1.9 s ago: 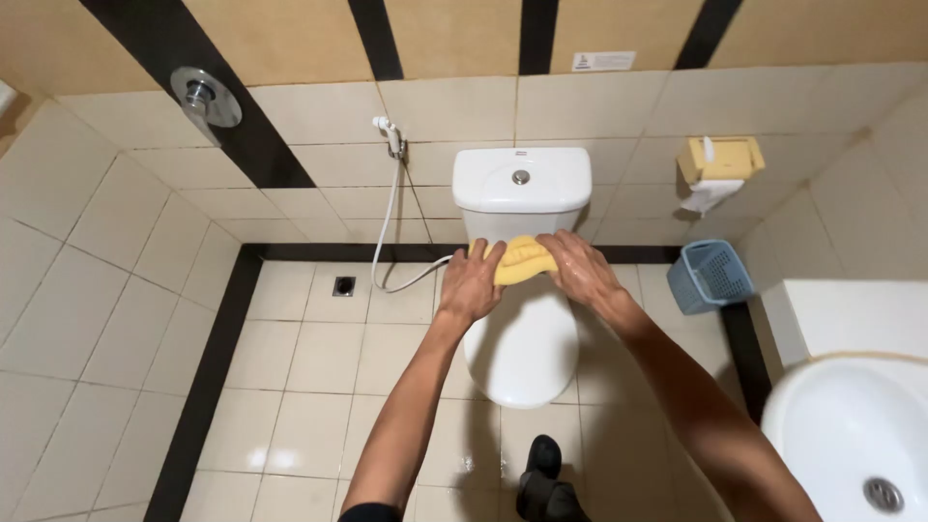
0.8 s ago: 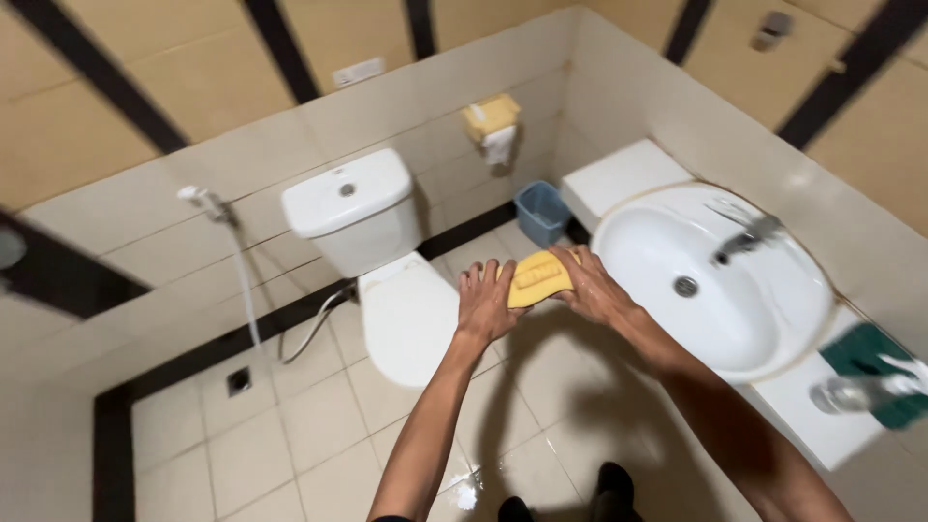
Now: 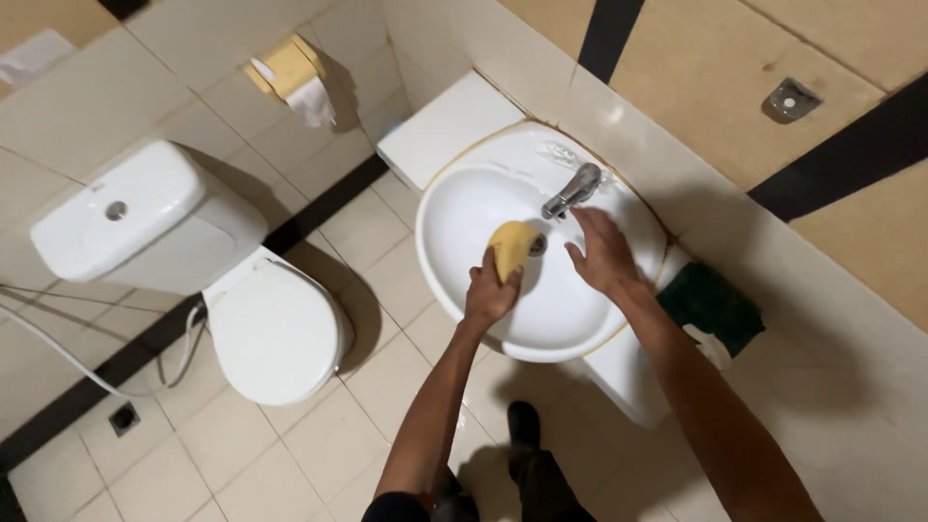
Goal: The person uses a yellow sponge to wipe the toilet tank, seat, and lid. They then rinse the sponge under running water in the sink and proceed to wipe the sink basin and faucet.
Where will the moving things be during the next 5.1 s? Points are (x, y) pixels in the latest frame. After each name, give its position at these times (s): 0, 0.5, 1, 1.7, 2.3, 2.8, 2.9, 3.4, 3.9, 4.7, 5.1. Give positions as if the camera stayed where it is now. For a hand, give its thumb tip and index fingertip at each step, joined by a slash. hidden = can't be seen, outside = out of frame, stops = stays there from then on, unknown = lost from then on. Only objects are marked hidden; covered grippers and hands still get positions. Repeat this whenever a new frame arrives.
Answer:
yellow sponge: (510, 248) (524, 253) (528, 255) (535, 244) (542, 234) (507, 235) (508, 236) (556, 252) (566, 255) (528, 232) (526, 232)
chrome faucet lever: (583, 180) (577, 162) (588, 143) (610, 113) stops
left hand: (518, 270)/(488, 248) (510, 246)/(514, 253) (507, 246)/(518, 252) (520, 245)/(536, 251) (526, 231)/(505, 219) (493, 238)/(472, 234) (492, 239)/(472, 237) (536, 246)/(529, 226) (551, 245)/(551, 224) (506, 241)/(499, 222) (503, 239)/(495, 219)
right hand: (567, 247)/(574, 209) (548, 201)/(552, 188) (557, 187)/(563, 175) (555, 244)/(568, 249) (556, 256)/(575, 230) (528, 252)/(540, 249) (525, 252)/(543, 244) (569, 264)/(586, 263) (571, 277)/(581, 271) (546, 241)/(562, 230) (544, 248)/(566, 234)

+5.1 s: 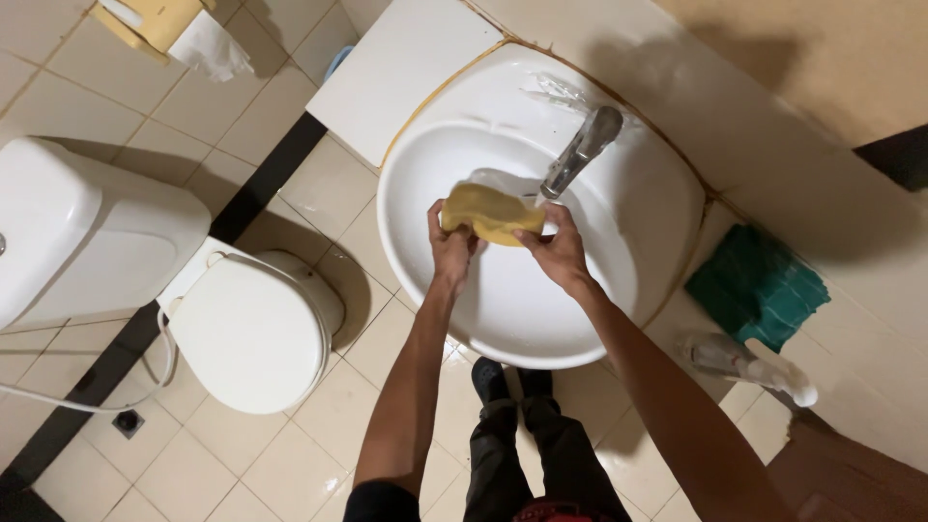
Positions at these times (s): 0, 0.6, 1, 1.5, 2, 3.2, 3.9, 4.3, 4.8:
yellow sponge: (492, 213) (507, 205) (490, 210) (491, 220) (500, 228) (471, 258) (486, 294) (495, 285) (474, 301)
chrome faucet lever: (596, 133) (596, 133) (596, 133) (596, 133) (596, 133) (557, 163) (601, 158) stops
left hand: (465, 226)/(451, 201) (483, 215)/(462, 198) (471, 224)/(449, 209) (482, 234)/(479, 211) (491, 250)/(496, 224) (454, 270)/(439, 243) (460, 318)/(463, 299) (476, 293)/(466, 284) (441, 305)/(458, 306)
right hand: (517, 232)/(542, 206) (534, 218)/(550, 185) (516, 222)/(527, 193) (500, 224)/(531, 189) (513, 224)/(511, 204) (546, 255)/(545, 187) (501, 304)/(511, 255) (510, 289)/(514, 262) (505, 345)/(516, 235)

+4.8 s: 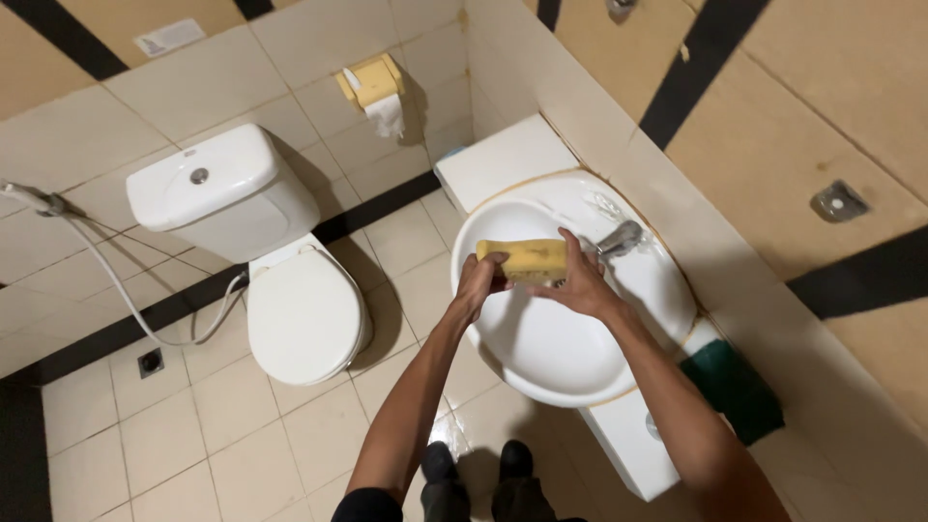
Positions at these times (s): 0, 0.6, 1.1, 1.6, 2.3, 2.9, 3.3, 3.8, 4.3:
yellow sponge: (522, 261) (346, 240) (163, 274) (150, 240) (142, 179) (105, 153) (119, 168) (127, 172) (109, 182)
left hand: (502, 253)/(508, 267) (322, 240)/(343, 247) (183, 310)/(89, 261) (163, 267)/(105, 238) (139, 198)/(97, 166) (103, 173)/(98, 156) (108, 180)/(105, 164) (115, 185)/(114, 173) (103, 197)/(98, 170)
right hand: (531, 295)/(563, 229) (376, 263)/(364, 209) (210, 280)/(183, 231) (185, 245)/(162, 195) (174, 191)/(163, 151) (124, 159)/(108, 137) (142, 174)/(136, 154) (146, 182)/(144, 164) (117, 187)/(127, 174)

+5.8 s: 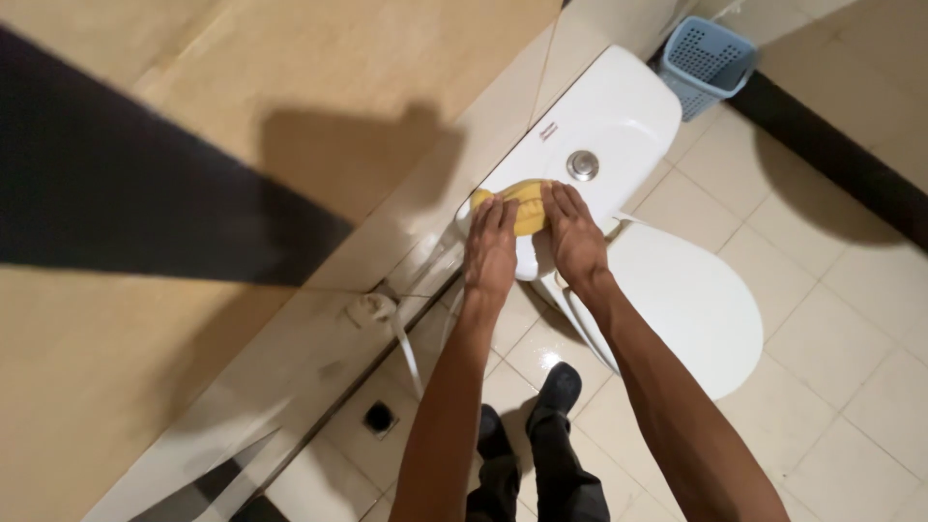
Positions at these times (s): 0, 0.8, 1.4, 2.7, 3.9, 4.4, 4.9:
yellow sponge: (521, 207) (523, 217) (511, 196) (500, 200) (500, 204) (508, 206) (516, 206)
left hand: (505, 230)/(512, 202) (499, 235)/(503, 213) (494, 233)/(499, 193) (493, 236)/(498, 197) (489, 234)/(498, 199) (488, 239)/(502, 200) (472, 239)/(475, 220)
right hand: (553, 221)/(547, 184) (558, 224)/(545, 195) (547, 213)/(534, 163) (542, 213)/(521, 166) (537, 215)/(524, 178) (547, 216)/(537, 179) (552, 208)/(532, 177)

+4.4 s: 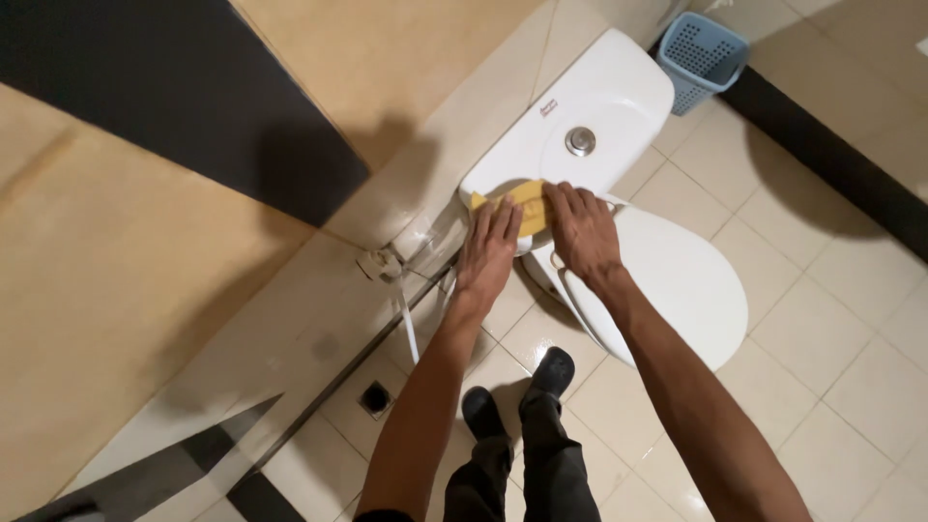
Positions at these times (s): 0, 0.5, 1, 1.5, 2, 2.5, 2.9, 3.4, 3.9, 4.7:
yellow sponge: (521, 209) (529, 209) (528, 202) (531, 216) (553, 221) (574, 173) (590, 172) (597, 180) (596, 217) (570, 152)
left hand: (500, 241)/(515, 204) (485, 239)/(489, 222) (526, 227)/(525, 203) (518, 245)/(534, 215) (530, 249)/(550, 218) (561, 208)/(569, 182) (575, 206)/(587, 170) (593, 215)/(596, 176) (589, 246)/(606, 212) (556, 195)/(562, 156)
right hand: (559, 219)/(550, 184) (564, 213)/(545, 182) (569, 212)/(558, 182) (571, 233)/(567, 205) (593, 232)/(588, 209) (608, 181)/(603, 143) (624, 174)/(614, 142) (636, 193)/(632, 160) (637, 234)/(638, 209) (604, 149)/(592, 121)

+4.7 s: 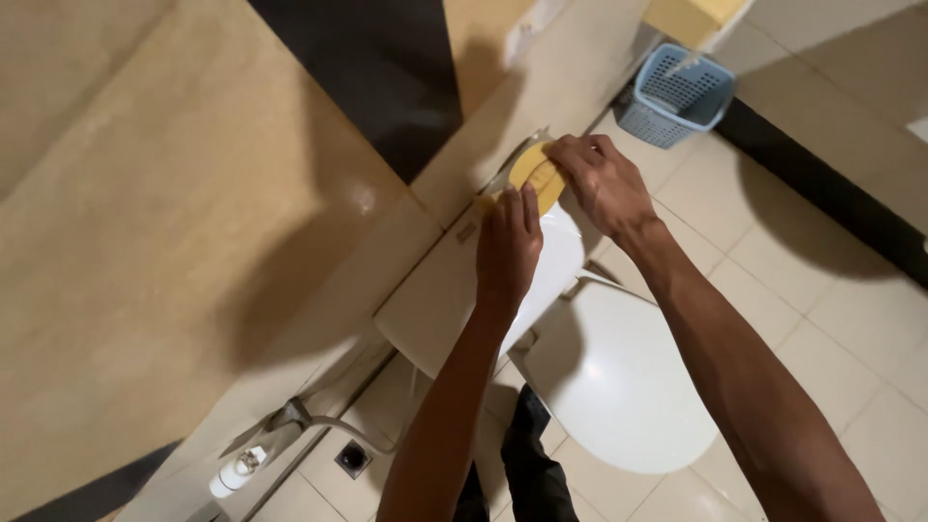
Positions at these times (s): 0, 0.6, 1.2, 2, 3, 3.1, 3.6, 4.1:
yellow sponge: (531, 178) (528, 193) (515, 236) (519, 200) (551, 207) (551, 213) (560, 260) (535, 220)
left hand: (520, 222)/(523, 183) (530, 228)/(525, 192) (512, 276)/(515, 242) (508, 238)/(513, 207) (549, 247)/(554, 223) (546, 252)/(553, 227) (552, 292)/(559, 267) (527, 263)/(540, 232)
right hand: (566, 175)/(552, 147) (571, 183)/(547, 162) (565, 236)/(551, 213) (563, 197)/(544, 174) (596, 200)/(583, 186) (596, 213)/(586, 194) (604, 276)/(601, 250) (580, 223)/(573, 195)

